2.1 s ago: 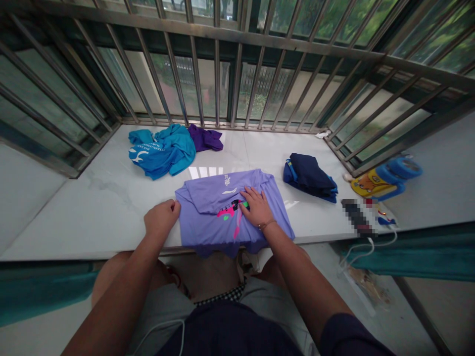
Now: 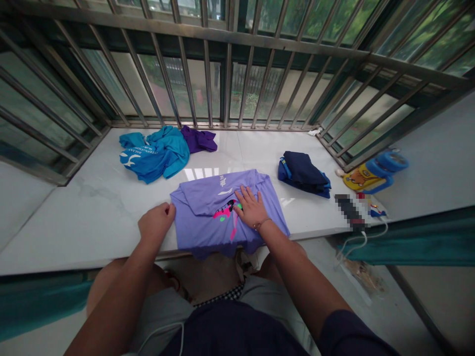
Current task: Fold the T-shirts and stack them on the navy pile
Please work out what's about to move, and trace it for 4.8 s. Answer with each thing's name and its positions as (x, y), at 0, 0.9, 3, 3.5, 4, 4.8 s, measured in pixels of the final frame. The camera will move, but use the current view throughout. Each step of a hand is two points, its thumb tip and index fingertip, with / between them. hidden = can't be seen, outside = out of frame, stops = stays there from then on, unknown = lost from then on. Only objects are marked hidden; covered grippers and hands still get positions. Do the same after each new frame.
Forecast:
lavender T-shirt: (227, 211) (222, 219) (226, 224) (229, 228) (238, 246) (232, 206)
left hand: (172, 205)/(169, 215) (176, 207)/(175, 214) (159, 249)/(159, 251) (181, 259)/(182, 257) unknown
right hand: (234, 206)/(235, 192) (235, 222)/(238, 211) (277, 241)/(278, 239) (278, 239)/(278, 242) (300, 237)/(286, 236) (270, 205)/(274, 197)

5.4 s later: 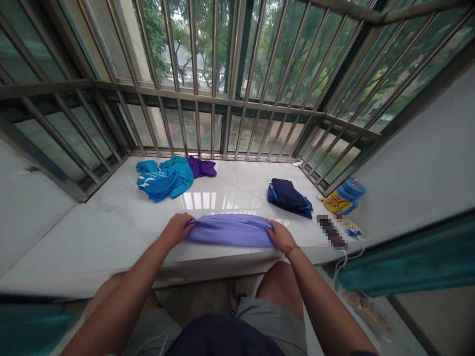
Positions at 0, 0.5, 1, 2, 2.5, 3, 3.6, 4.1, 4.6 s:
lavender T-shirt: (229, 230) (231, 233) (229, 233) (258, 228) (243, 231) (244, 226) (245, 226) (243, 231) (244, 231)
left hand: (195, 223)/(195, 224) (189, 244)/(193, 234) (192, 225)/(190, 225) (188, 225)/(187, 229) (189, 227)/(188, 231) stops
right hand: (267, 228)/(266, 225) (275, 245)/(267, 234) (267, 228)/(269, 225) (286, 216)/(291, 215) (241, 245)/(238, 230) (244, 238)/(239, 226) (248, 235)/(243, 225) (245, 244)/(241, 237) (247, 244)/(244, 233)

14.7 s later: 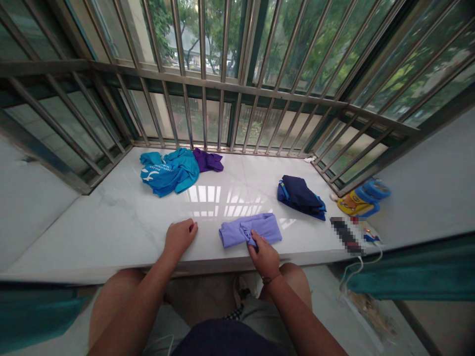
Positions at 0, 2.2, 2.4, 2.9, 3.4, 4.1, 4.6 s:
lavender T-shirt: (250, 229) (234, 235) (237, 234) (315, 175) (304, 189) (301, 187) (297, 180)
right hand: (253, 245)/(250, 235) (238, 252)/(232, 243) (246, 237)/(243, 230) (327, 162)/(332, 162) (294, 197)/(294, 195) (288, 180)/(295, 176) (318, 161)/(309, 166)

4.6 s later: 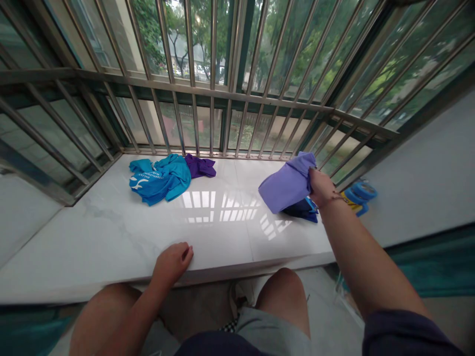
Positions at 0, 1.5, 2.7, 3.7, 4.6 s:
lavender T-shirt: (287, 184) (224, 246) hidden (292, 191) (292, 191)
blue T-shirt with white print: (148, 187) (148, 187) (148, 187) (150, 185) (202, 338)
left hand: (190, 248)/(185, 258) (182, 262)/(182, 267) (186, 246)/(184, 252) (158, 202)/(152, 199) (201, 316)/(191, 313)
right hand: (306, 165)/(298, 169) (216, 271)/(208, 253) unknown

